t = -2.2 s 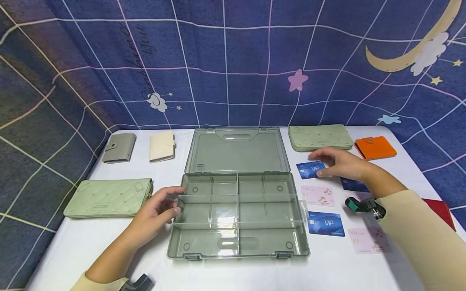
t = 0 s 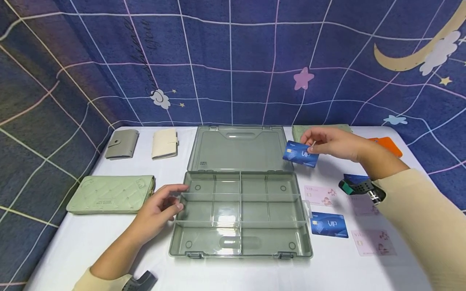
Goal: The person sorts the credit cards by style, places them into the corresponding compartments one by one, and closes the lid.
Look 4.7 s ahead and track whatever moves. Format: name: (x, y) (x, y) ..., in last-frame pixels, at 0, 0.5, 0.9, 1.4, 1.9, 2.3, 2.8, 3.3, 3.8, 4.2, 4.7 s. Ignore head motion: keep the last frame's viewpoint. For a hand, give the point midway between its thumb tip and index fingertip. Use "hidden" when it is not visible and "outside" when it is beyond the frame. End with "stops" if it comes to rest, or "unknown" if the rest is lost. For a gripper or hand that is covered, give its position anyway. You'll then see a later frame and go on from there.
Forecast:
blue VIP card: (301, 154) (248, 160) (214, 179) (213, 188) stops
right hand: (299, 148) (246, 153) (214, 170) (210, 181) (210, 187) (211, 186) (226, 181) (273, 173) (336, 173) (353, 176) (350, 181)

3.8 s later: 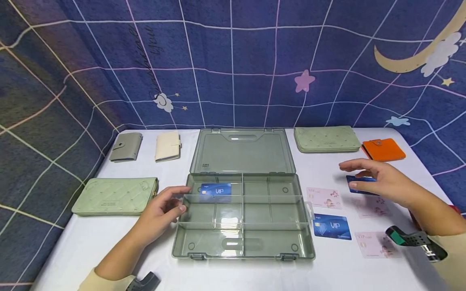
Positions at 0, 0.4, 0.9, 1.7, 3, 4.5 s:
blue VIP card: (363, 185) (363, 185) (364, 185) (367, 185) (303, 186) (215, 212)
right hand: (338, 174) (355, 177) (352, 182) (359, 177) (298, 174) (210, 202)

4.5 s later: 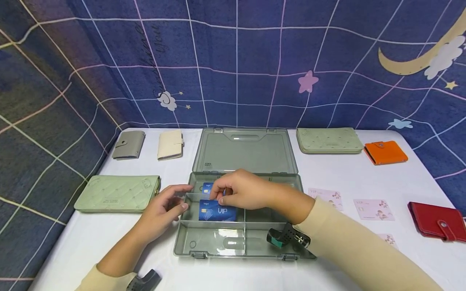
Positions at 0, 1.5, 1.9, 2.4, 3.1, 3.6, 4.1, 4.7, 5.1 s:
blue VIP card: (333, 228) (333, 228) (333, 228) (334, 227) (334, 227) (336, 228) (343, 219) (309, 212) (276, 216)
right hand: (212, 200) (264, 202) (315, 214) (330, 225) (324, 227) (326, 222) (339, 208) (307, 200) (272, 205)

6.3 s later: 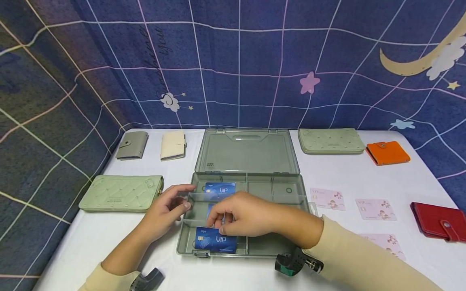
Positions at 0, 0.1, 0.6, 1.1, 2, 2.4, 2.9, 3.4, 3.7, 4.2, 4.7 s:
pink VIP card: (384, 245) (384, 245) (384, 245) (384, 245) (384, 245) (384, 245) (384, 245) (382, 246) (386, 245) (383, 247) (370, 231)
right hand: (211, 228) (211, 231) (211, 237) (226, 231) (332, 222) (377, 237) (378, 244) (377, 245) (380, 242) (381, 235) (370, 219)

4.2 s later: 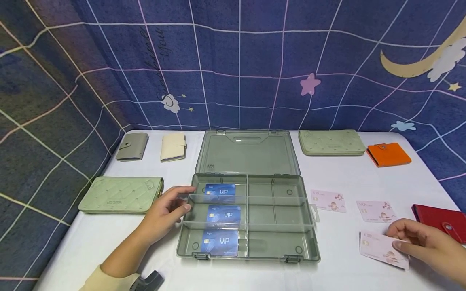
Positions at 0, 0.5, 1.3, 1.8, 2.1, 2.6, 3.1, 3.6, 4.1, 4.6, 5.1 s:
pink VIP card: (384, 250) (371, 234) (324, 195) (289, 179) (276, 184) (273, 194) stops
right hand: (383, 237) (371, 221) (325, 185) (290, 172) (278, 176) (273, 187) (278, 185) (299, 181) (324, 190) (324, 197) (325, 199)

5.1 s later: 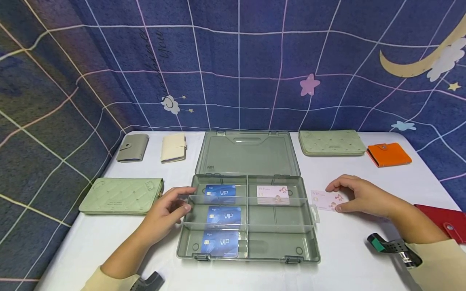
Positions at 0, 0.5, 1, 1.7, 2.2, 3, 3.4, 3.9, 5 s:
pink VIP card: (329, 200) (329, 200) (330, 197) (333, 182) (312, 186) (280, 208) (278, 213) (276, 220) (275, 220)
right hand: (325, 200) (323, 201) (328, 189) (334, 172) (314, 176) (281, 198) (277, 202) (276, 213) (306, 201)

